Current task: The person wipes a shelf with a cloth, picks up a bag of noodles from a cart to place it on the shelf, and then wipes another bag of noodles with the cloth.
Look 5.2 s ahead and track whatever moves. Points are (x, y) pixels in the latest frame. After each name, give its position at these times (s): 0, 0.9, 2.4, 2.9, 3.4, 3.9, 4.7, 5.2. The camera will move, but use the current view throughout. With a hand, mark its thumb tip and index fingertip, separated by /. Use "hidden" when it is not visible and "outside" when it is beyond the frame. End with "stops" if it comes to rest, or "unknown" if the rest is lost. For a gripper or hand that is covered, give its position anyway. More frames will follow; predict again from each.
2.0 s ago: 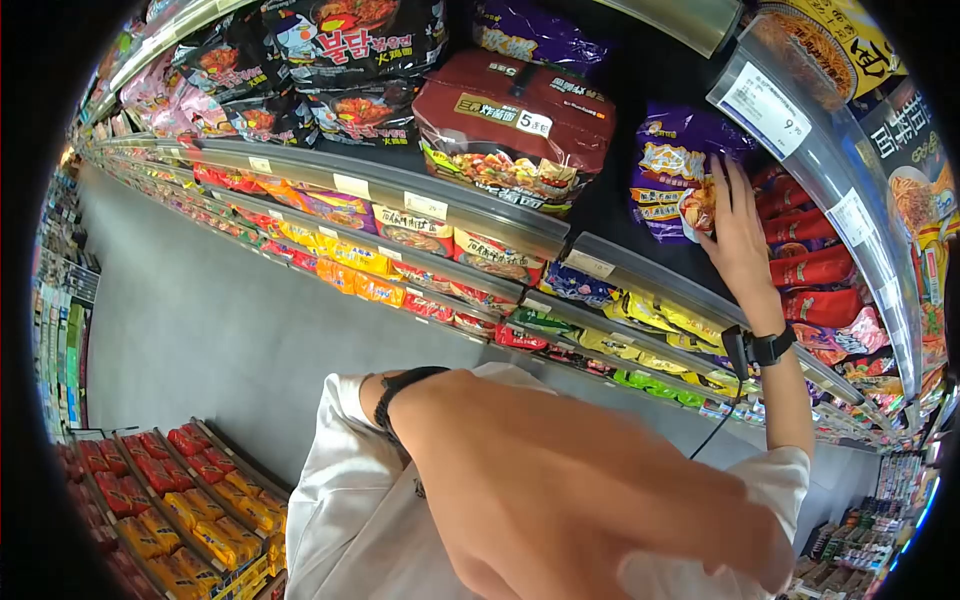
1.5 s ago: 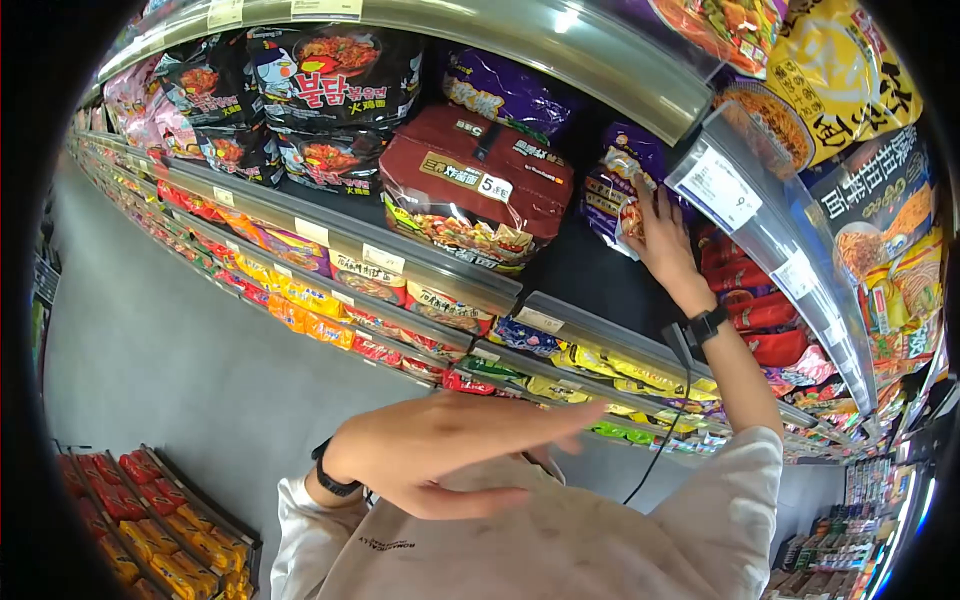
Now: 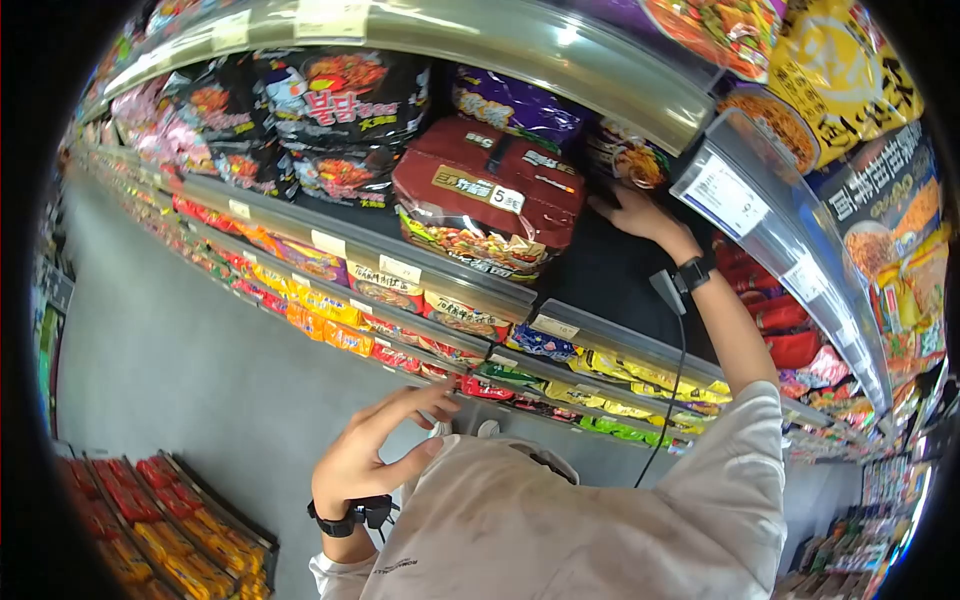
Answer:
purple noodle bag: (630, 154) (642, 175) stops
purple noodle bag: hidden (659, 578) (683, 436) (686, 331) (704, 270) (663, 247) hidden hidden
left hand: (431, 445)/(445, 375) (616, 518)/(621, 505) (631, 459)/(637, 433) (649, 375)/(644, 329) (681, 291)/(676, 236) (613, 326)/(616, 323) (513, 352)/(513, 351) (477, 385)/(476, 384)
right hand: (592, 200)/(601, 175) (662, 573)/(658, 571) (723, 487)/(751, 470) (635, 412)/(725, 336) (682, 305)/(747, 266) (666, 242)/(684, 229) (675, 227)/(684, 206) (659, 243)/(672, 216)

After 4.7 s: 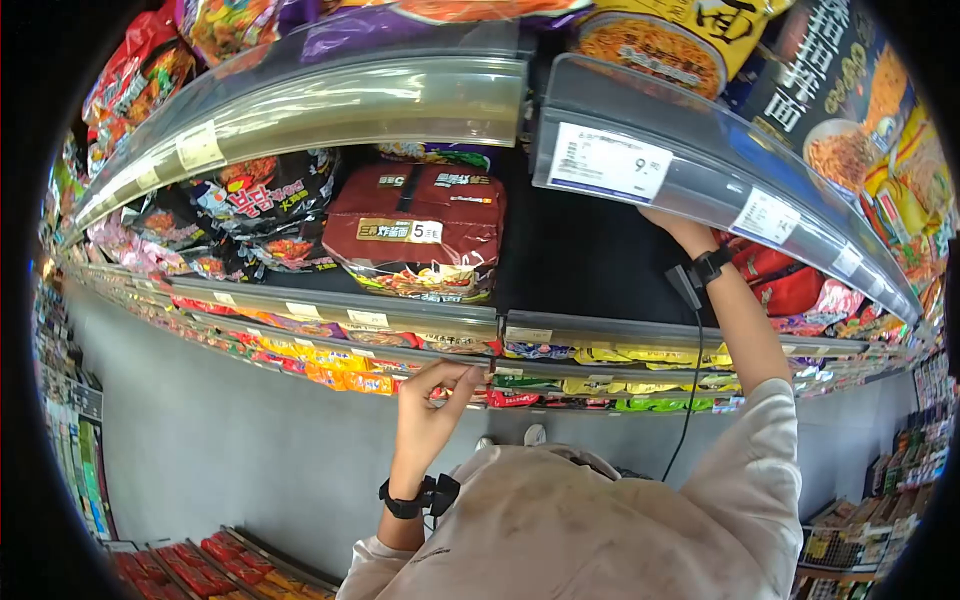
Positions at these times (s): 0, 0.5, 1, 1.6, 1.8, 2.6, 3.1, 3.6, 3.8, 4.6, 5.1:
purple noodle bag: hidden hidden hidden (662, 578) (663, 579) (706, 500) (653, 346) (684, 294) (677, 272) (571, 209) (542, 166)
left hand: (475, 376)/(477, 374) (453, 413)/(455, 411) (571, 419)/(564, 430) (715, 480)/(713, 473) (728, 489)/(725, 484) (672, 503)/(694, 461) (577, 376)/(573, 347) (619, 294)/(620, 285) (627, 265)/(621, 247) (554, 394)/(556, 342) (474, 412)/(474, 379)
right hand: (632, 194)/(636, 169) (615, 218)/(624, 184) (691, 488)/(691, 468) (660, 574)/(669, 576) (667, 577)/(669, 577) (739, 506)/(739, 490) (638, 417)/(697, 361) (656, 345)/(729, 257) (668, 307)/(723, 234) (602, 223)/(592, 172) (573, 191)/(570, 166)

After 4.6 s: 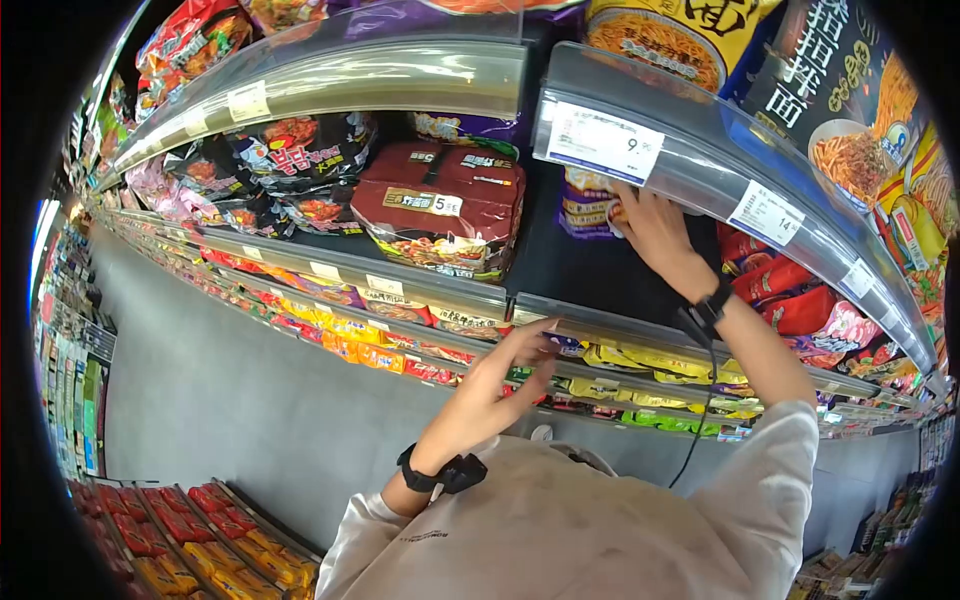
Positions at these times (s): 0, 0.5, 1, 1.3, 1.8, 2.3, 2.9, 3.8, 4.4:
purple noodle bag: (591, 204) (569, 162) (607, 176) stops
purple noodle bag: hidden hidden hidden hidden outside outside (719, 503) (679, 354) (697, 266)
left hand: (546, 374)/(554, 322) (466, 378)/(471, 347) (571, 406)/(581, 400) (638, 456)/(634, 457) (707, 491)/(694, 493) (734, 495)/(747, 462) (653, 520)/(674, 435) (549, 375)/(571, 326) (573, 377)/(589, 333)
right hand: (621, 222)/(614, 170) (597, 189)/(597, 165) (679, 437)/(684, 406) (709, 533)/(716, 524) outside outside (700, 550)/(727, 520) (676, 396)/(692, 339) (675, 272)/(749, 239)

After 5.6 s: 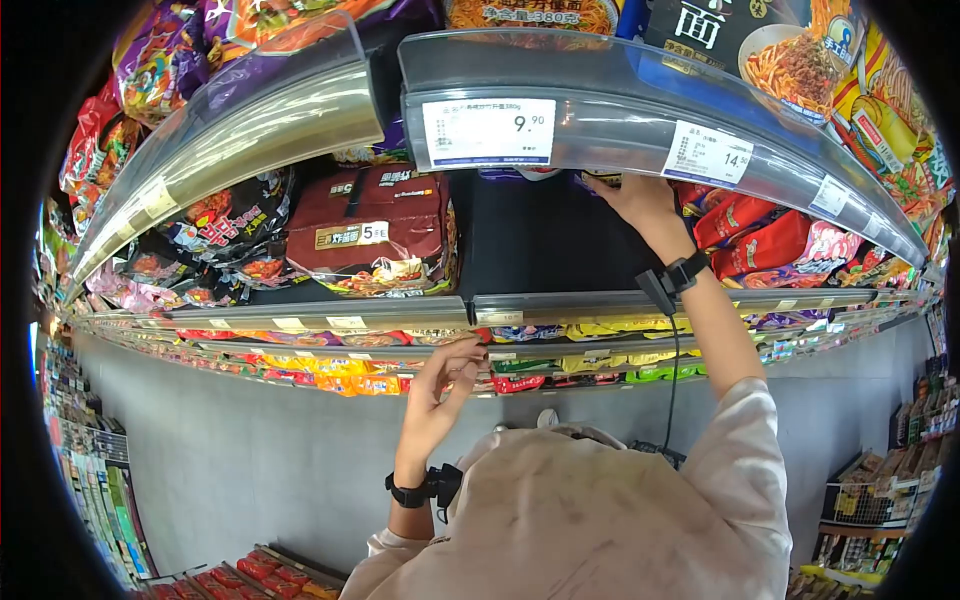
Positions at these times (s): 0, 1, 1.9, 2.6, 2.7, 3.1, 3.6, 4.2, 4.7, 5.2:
purple noodle bag: (603, 180) (644, 168) stops
purple noodle bag: (690, 573) (690, 573) (686, 573) (772, 528) (771, 500) (639, 379) (568, 278) (535, 185) stops
left hand: (475, 374)/(477, 344) (571, 413)/(584, 408) (737, 485)/(733, 479) (746, 514)/(750, 485) (754, 511)/(758, 479) (608, 463)/(598, 406) (518, 415)/(494, 349) (490, 408)/(489, 371) (492, 400)/(491, 368) (504, 409)/(514, 383)
right hand: (592, 180)/(615, 151) (680, 461)/(682, 440) (689, 572)/(679, 576) (762, 560)/(770, 547) (761, 548)/(778, 525) (678, 482)/(740, 408) (606, 348)/(643, 273) (560, 210)/(595, 154) (583, 206)/(605, 163) (574, 256)/(575, 225)

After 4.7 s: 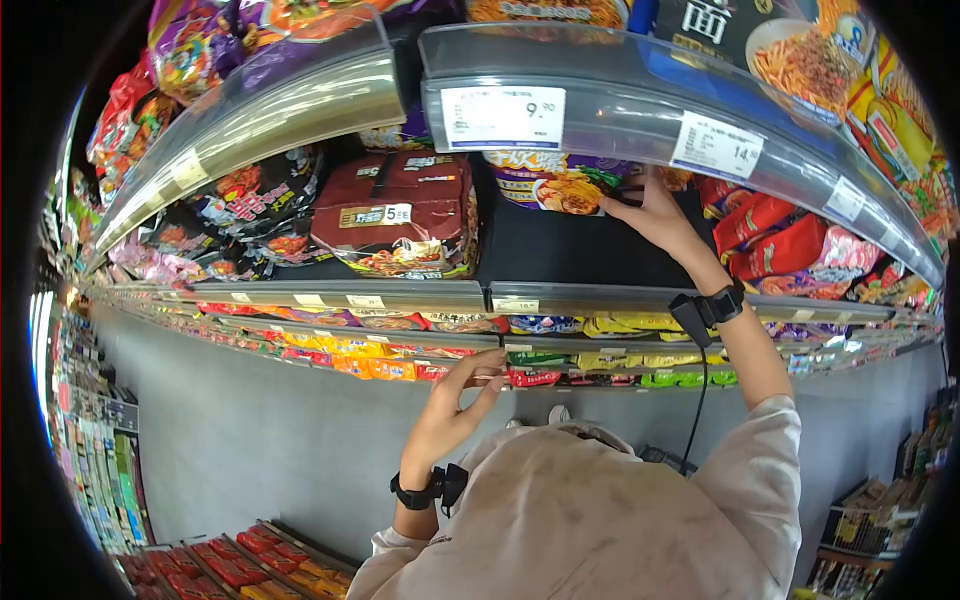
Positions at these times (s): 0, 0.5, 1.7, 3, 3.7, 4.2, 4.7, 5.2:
purple noodle bag: (555, 181) (558, 181) (557, 173) (627, 247) (614, 266) (598, 246) (578, 200) (554, 189)
left hand: (500, 384)/(502, 353) (512, 395)/(524, 370) (469, 416)/(476, 395) (523, 304)/(538, 299) (574, 347)/(575, 311) (567, 335)/(562, 294) (546, 340)/(529, 287) (539, 346)/(534, 303)
right hand: (602, 200)/(627, 159) (589, 247)/(593, 218) (610, 193)/(630, 178) (697, 249)/(682, 242) (689, 259)/(678, 248) (654, 300)/(669, 245) (623, 216)/(650, 174) (582, 202)/(619, 161)

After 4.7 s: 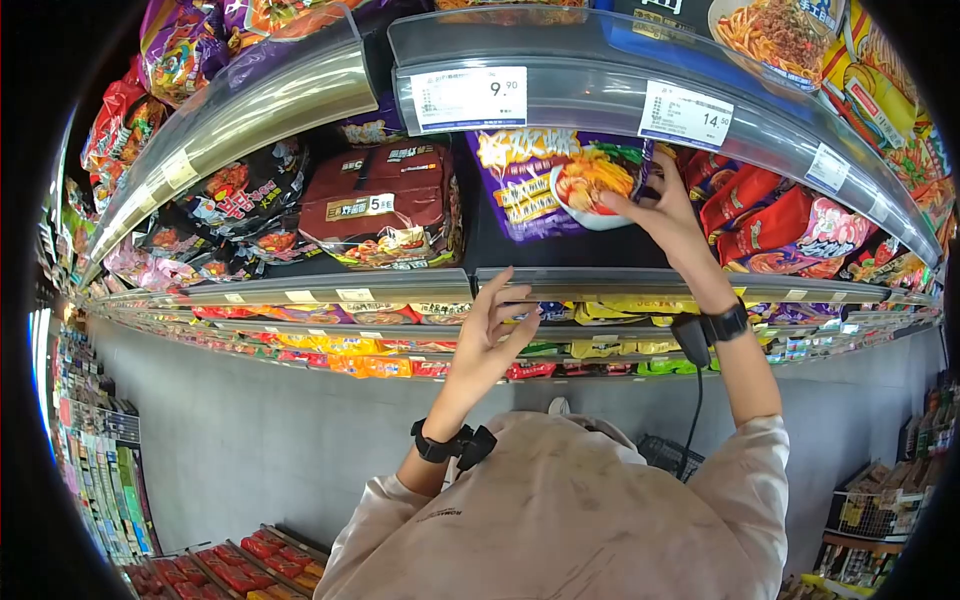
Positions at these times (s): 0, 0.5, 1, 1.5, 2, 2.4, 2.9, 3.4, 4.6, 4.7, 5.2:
purple noodle bag: (558, 183) (537, 175) (530, 179) (532, 171) (533, 157) stops
purple noodle bag: hidden hidden hidden hidden hidden hidden (722, 517) (722, 517) (723, 518) (726, 520) (773, 512)
left hand: (531, 323)/(513, 271) (526, 330)/(519, 287) (520, 331)/(518, 288) (515, 333)/(514, 295) (511, 342)/(511, 305) (493, 364)/(497, 329) (566, 378)/(577, 355) (718, 444)/(717, 428) (722, 456)/(717, 438) (723, 457)/(718, 440) (703, 463)/(708, 435)
right hand: (604, 197)/(631, 155) (564, 186)/(601, 145) (567, 194)/(586, 147) (563, 187)/(586, 146) (590, 182)/(589, 188) (593, 210)/(592, 190) (673, 425)/(664, 409) (720, 530)/(715, 527) (711, 521)/(703, 520) (716, 525)/(709, 524) (768, 542)/(768, 536)

